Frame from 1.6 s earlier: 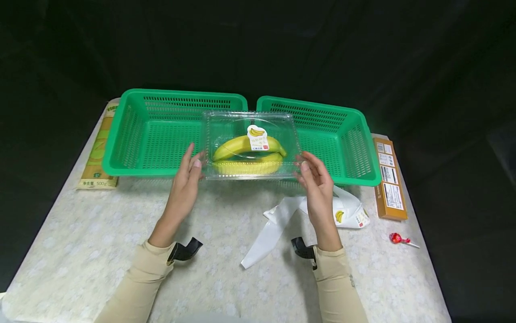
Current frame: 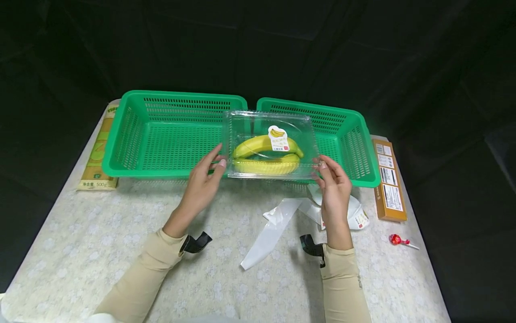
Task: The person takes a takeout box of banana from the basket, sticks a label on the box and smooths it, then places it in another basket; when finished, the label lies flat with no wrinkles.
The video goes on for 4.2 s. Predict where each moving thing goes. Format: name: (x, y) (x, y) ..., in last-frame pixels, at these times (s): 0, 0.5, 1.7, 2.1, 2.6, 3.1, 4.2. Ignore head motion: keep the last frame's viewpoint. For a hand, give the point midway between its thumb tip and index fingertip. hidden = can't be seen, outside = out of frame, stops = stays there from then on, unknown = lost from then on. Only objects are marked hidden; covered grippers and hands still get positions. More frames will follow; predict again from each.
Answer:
clear plastic box of bananas: (270, 146) (273, 145) (284, 143) (289, 140) (292, 140) (302, 142) (307, 147)
left hand: (235, 152) (237, 151) (250, 147) (254, 144) (257, 143) (267, 146) (278, 148)
right hand: (327, 159) (329, 158) (339, 157) (342, 156) (344, 157) (353, 161) (355, 159)

